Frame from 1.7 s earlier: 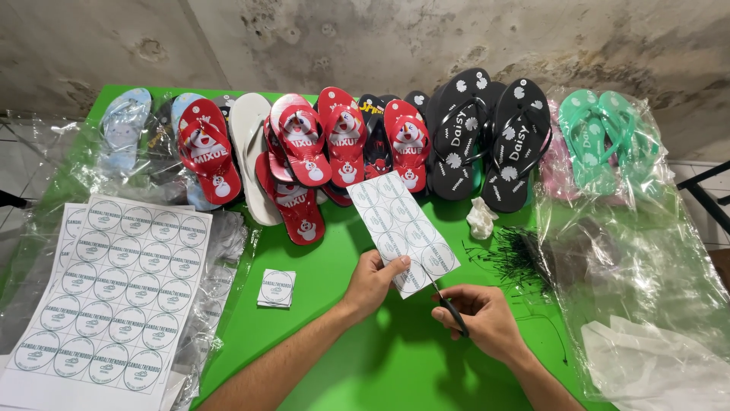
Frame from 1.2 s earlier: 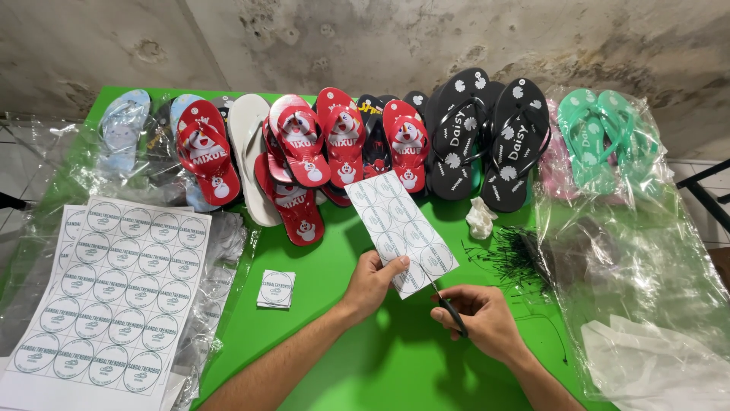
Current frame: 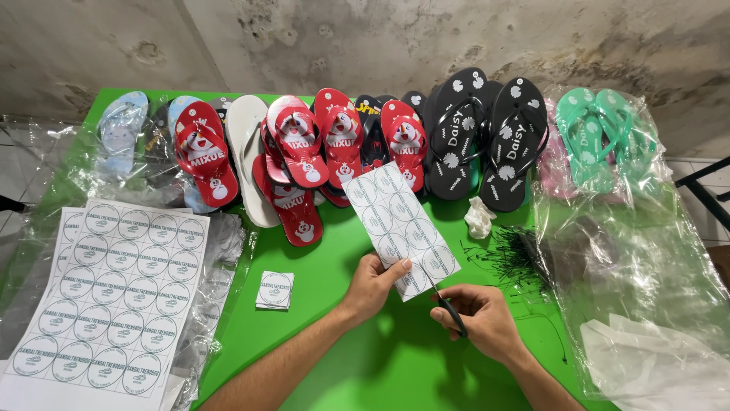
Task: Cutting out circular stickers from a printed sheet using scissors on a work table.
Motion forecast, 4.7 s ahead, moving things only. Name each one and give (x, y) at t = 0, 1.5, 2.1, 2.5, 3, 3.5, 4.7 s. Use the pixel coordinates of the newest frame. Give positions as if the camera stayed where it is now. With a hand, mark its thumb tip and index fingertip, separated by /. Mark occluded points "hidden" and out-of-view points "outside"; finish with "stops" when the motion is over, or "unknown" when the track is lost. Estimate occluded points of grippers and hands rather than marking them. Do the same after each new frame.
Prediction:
black-handled scissors: (444, 304) (445, 304) (445, 304) (444, 304) (444, 303) (462, 287) (483, 270)
strip of printed round stickers: (400, 231) (403, 234) (405, 233) (404, 232) (405, 236) (395, 239) (432, 265)
left hand: (410, 263)/(419, 260) (413, 267)/(422, 264) (414, 267)/(422, 265) (413, 267)/(422, 263) (413, 266)/(420, 259) (403, 263)/(413, 260) (427, 290)/(427, 258)
right hand: (432, 315)/(433, 302) (432, 314)/(433, 301) (433, 314)/(433, 302) (433, 313)/(434, 299) (432, 313)/(434, 302) (448, 301)/(451, 279) (461, 280)/(472, 262)

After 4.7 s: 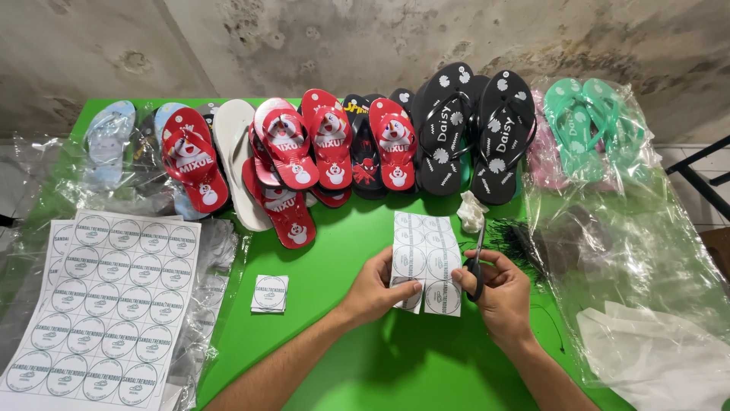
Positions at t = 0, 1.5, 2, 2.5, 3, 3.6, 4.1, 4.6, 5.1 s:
black-handled scissors: (477, 263) (467, 274) (465, 276) (448, 290) (478, 271) (483, 275) (468, 283) (443, 287) (430, 276)
strip of printed round stickers: (425, 260) (417, 258) (397, 241) (409, 238) (396, 241) (390, 265) (388, 321) (377, 330) (368, 329)
left hand: (421, 286)/(420, 254) (381, 277)/(410, 259) (408, 269)/(411, 261) (406, 265)/(395, 244) (401, 270)/(404, 258) (377, 309)/(407, 234) (335, 230)/(386, 285) (383, 328)/(408, 312) (381, 324)/(407, 305)
right hand: (455, 274)/(465, 255) (448, 288)/(456, 266) (447, 287)/(456, 263) (430, 304)/(439, 278) (456, 279)/(468, 259) (460, 283)/(472, 261) (452, 290)/(462, 269) (432, 299)/(438, 270) (426, 280)/(420, 261)

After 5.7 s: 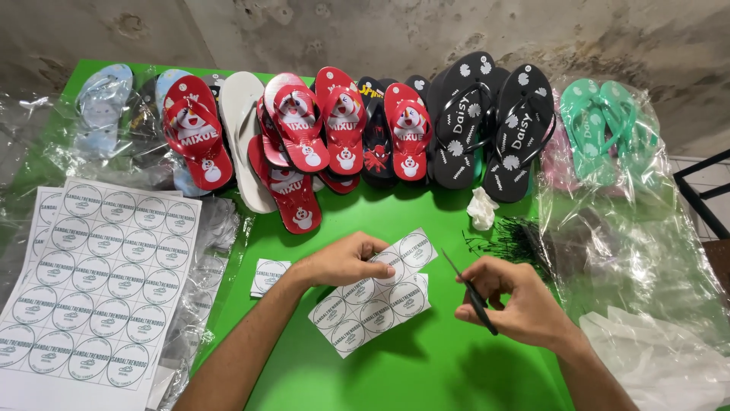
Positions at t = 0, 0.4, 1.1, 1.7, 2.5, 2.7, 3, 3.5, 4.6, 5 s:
black-handled scissors: (471, 293) (452, 306) stops
strip of printed round stickers: (374, 299) (380, 297) (381, 301) (384, 305) (385, 306) (385, 306) (385, 306) (386, 309) stops
right hand: (456, 317)/(458, 288) (441, 327)/(445, 311) stops

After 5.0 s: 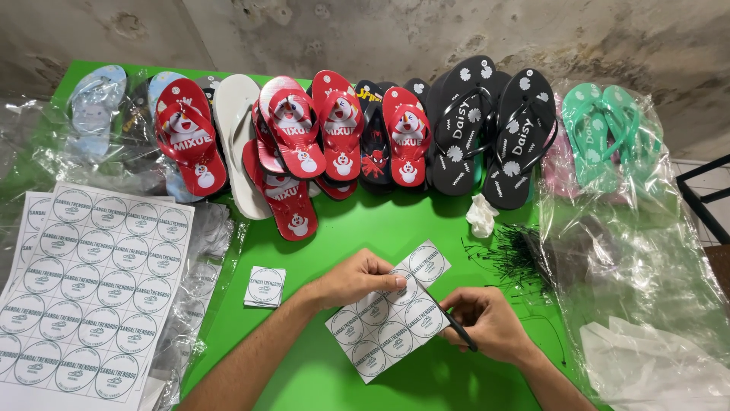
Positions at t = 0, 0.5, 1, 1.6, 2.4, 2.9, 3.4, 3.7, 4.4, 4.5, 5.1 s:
strip of printed round stickers: (388, 320) (389, 320) (390, 320) (390, 325) (390, 329) (390, 331) stops
left hand: (406, 285)/(404, 298) (408, 286)/(409, 298) (409, 286)/(408, 300) (412, 291)/(408, 306) (412, 294)/(407, 310) (413, 295)/(412, 308) (413, 297)/(412, 311) stops

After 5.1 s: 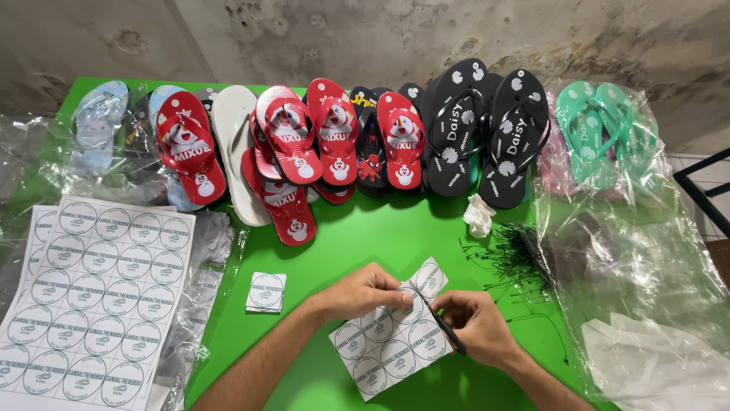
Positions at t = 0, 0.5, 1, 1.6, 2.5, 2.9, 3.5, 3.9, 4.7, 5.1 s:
black-handled scissors: (438, 319) (438, 319) (453, 293) (492, 275) (486, 285) (450, 308) stops
strip of printed round stickers: (390, 338) (390, 338) (388, 329) (415, 286) (404, 239) (400, 237) (406, 241) (410, 245) (406, 241) (406, 240)
left hand: (413, 301)/(407, 317) (412, 303)/(411, 315) (409, 290)/(406, 304) (364, 253)/(416, 260) (402, 260)/(408, 239) (403, 261)/(406, 240) (407, 265)/(411, 253) stops
right hand: (425, 334)/(428, 318) (424, 332)/(426, 317) (441, 308)/(439, 294) (466, 283)/(478, 266) (461, 295)/(470, 279) (434, 325)/(444, 312) (432, 322)/(439, 309) stops

